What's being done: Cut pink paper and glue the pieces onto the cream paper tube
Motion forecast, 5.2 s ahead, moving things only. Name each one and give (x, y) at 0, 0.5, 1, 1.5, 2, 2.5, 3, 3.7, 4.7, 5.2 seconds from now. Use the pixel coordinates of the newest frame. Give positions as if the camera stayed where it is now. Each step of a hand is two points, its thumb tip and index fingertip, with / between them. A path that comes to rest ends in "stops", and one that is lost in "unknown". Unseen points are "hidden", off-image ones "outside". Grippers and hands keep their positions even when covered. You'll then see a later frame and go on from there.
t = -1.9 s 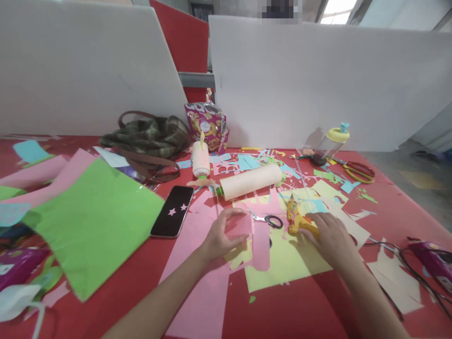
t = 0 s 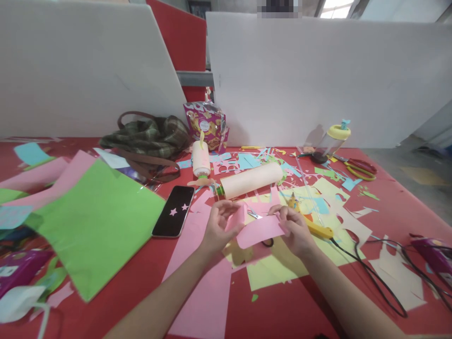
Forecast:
pink paper strip with folded tab: (236, 218) (234, 216) (235, 217) (242, 224) (244, 227) (244, 227) (243, 228) (243, 229) (243, 220) (239, 218)
pink paper strip with rounded end: (260, 231) (261, 232) (260, 229) (260, 227) (259, 228) (257, 228) (256, 228) (255, 229) (244, 244) (240, 242)
left hand: (243, 225)/(231, 207) (241, 222)/(230, 206) (242, 223)/(231, 206) (250, 235)/(240, 213) (252, 239)/(242, 216) (252, 240)/(241, 216) (253, 241)/(242, 216) (254, 240)/(244, 218) (249, 229)/(239, 214) unknown
right hand: (279, 224)/(287, 227) (273, 225)/(278, 229) (260, 231)/(266, 223) (260, 236)/(264, 223) (259, 239)/(262, 226) (258, 238)/(260, 226) (257, 239)/(258, 227) (258, 238)/(254, 225) (266, 233)/(260, 223) (246, 259)/(247, 247)

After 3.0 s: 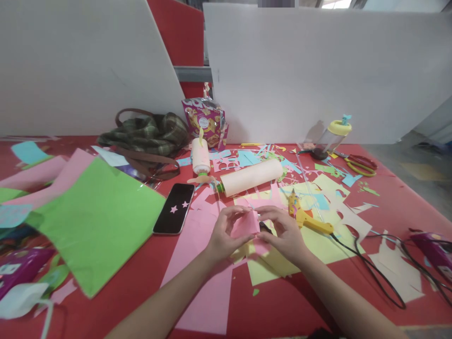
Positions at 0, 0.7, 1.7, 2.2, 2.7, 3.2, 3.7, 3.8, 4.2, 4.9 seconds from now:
yellow hot glue gun: (302, 216) (302, 216) (302, 216) (302, 216) (302, 216) (302, 216) (299, 216) (299, 215) (303, 204) (298, 224)
pink paper strip with folded tab: (244, 224) (244, 225) (243, 216) (240, 214) (242, 218) (253, 240) (247, 235) (248, 235) (246, 233) (249, 237)
pink paper strip with rounded end: (256, 224) (256, 225) (245, 240) (241, 238) (256, 223) (254, 240) (249, 235) (249, 235) (247, 234) (250, 237)
left hand: (254, 237)/(243, 212) (255, 236)/(244, 214) (250, 225)/(240, 210) unknown
right hand: (257, 235)/(259, 223) (259, 234)/(255, 221) (266, 229)/(261, 219) (247, 255)/(248, 243) (267, 229)/(264, 230) (264, 224)/(264, 225) (316, 224)/(310, 212) (320, 226)/(308, 212) (311, 216)/(304, 203) (297, 236)/(288, 229)

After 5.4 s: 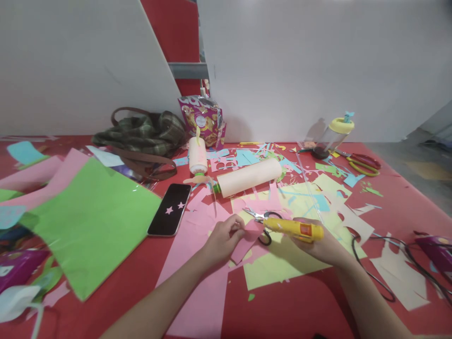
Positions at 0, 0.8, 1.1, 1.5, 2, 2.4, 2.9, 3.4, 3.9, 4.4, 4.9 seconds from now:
yellow hot glue gun: (295, 229) (295, 227) (295, 226) (298, 214) (293, 214) (297, 218) stops
pink paper strip with folded tab: (245, 241) (245, 238) (244, 235) (242, 234) (243, 235) (244, 235) (249, 248) (249, 254) (246, 232) (237, 223) (237, 223)
pink paper strip with rounded end: (246, 241) (246, 239) (245, 237) (243, 236) (243, 236) (245, 236) (250, 248) (250, 254) (258, 237) (258, 241) (258, 241)
left hand: (243, 231)/(243, 234) (243, 228)/(242, 230) (241, 226)/(239, 228) (241, 221)/(236, 222) (244, 223)/(236, 222) (245, 224)/(239, 217) (254, 237)/(250, 240) (251, 242)/(251, 247) (241, 236)/(250, 231) (243, 244)/(253, 241) (244, 243)/(252, 240)
right hand: (294, 236)/(289, 234) (295, 238)/(289, 233) (293, 235)/(292, 235) (300, 222)/(296, 215) (299, 220)/(300, 210) (274, 229)/(270, 225) (266, 228)/(264, 229) (265, 233)/(265, 238) (270, 238)/(265, 231) (269, 243)/(264, 245) (267, 244)/(263, 246)

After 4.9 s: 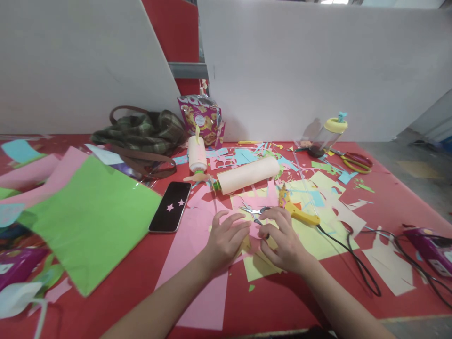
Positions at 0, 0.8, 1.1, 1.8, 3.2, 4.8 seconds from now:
pink paper strip with folded tab: (237, 218) (239, 218) (239, 218) (247, 217) (251, 259) (269, 216)
pink paper strip with rounded end: (257, 234) (258, 232) (258, 234) (269, 221) (251, 260) (270, 238)
left hand: (243, 236)/(252, 234) (244, 234)/(253, 230) (244, 234)/(252, 232) (243, 222)/(240, 216) (252, 234)/(250, 235) (254, 183)/(256, 159)
right hand: (266, 237)/(262, 239) (269, 232)/(265, 232) (271, 234)/(265, 228) (276, 223)/(275, 223) (262, 239)/(259, 238) (279, 220)/(280, 220)

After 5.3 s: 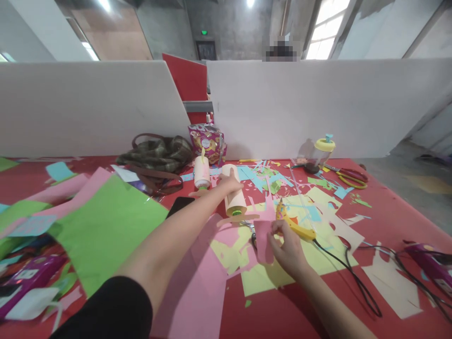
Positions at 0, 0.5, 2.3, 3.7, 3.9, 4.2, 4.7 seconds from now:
pink paper strip with folded tab: (266, 230) (266, 228) (251, 216) hidden hidden (261, 238) (265, 240)
pink paper strip with rounded end: (266, 251) (269, 250) (262, 221) (286, 247) (287, 247) (269, 246) (282, 254)
long cream paper tube: (233, 189) (230, 191) hidden (231, 187) (231, 194) (229, 195) (228, 198)
right hand: (273, 235)/(273, 234) (274, 231)/(277, 232) (250, 216)/(253, 218) (241, 217)/(246, 223) (237, 219)/(247, 224) (262, 212)/(262, 214) (272, 227)/(273, 223)

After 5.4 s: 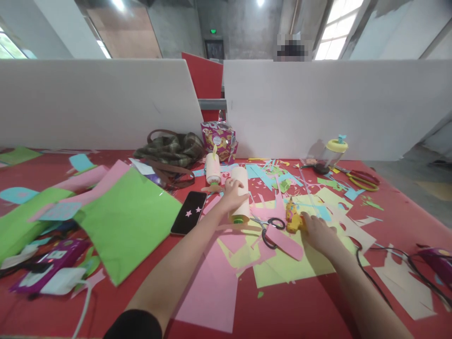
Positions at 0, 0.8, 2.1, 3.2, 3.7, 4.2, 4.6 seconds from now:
yellow hot glue gun: (295, 219) (275, 187) (271, 186) (285, 198) (295, 197) stops
pink paper strip with folded tab: (276, 236) (276, 236) (276, 236) (276, 236) (273, 233) (273, 214) (258, 187)
pink paper strip with rounded end: (294, 250) (294, 250) (294, 250) (294, 250) (289, 235) (284, 221) (264, 193)
left hand: (247, 197)/(244, 189) (239, 196)/(241, 194) stops
right hand: (313, 231)/(302, 220) (272, 199)/(280, 201) (265, 197)/(273, 200) (289, 207)/(289, 199) (276, 246)/(277, 237) (280, 223)/(277, 219) (267, 191)/(261, 187)

